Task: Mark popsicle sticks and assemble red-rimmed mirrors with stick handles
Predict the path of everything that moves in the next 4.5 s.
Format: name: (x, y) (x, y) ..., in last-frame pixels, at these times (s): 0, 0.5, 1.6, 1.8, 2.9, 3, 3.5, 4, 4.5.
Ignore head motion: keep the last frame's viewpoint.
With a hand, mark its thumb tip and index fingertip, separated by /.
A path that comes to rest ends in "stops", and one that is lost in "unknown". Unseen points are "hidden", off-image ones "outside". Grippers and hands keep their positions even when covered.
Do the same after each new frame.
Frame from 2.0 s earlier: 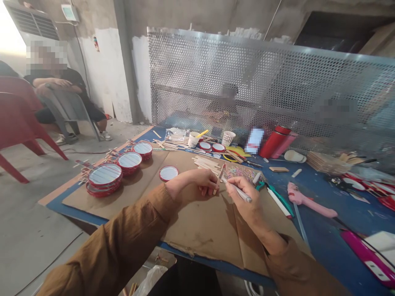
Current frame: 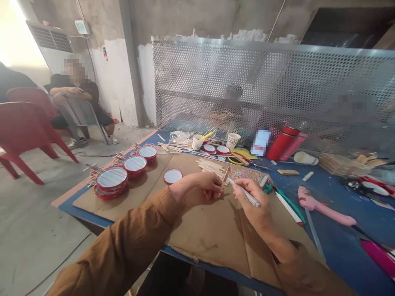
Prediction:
white marker pen: (246, 193) (252, 189) (253, 188) (252, 188) (238, 192) stops
right hand: (236, 186)/(235, 185) (240, 179)/(235, 178) (244, 179)/(235, 182) (243, 179)/(235, 182) (230, 186)/(231, 187) stops

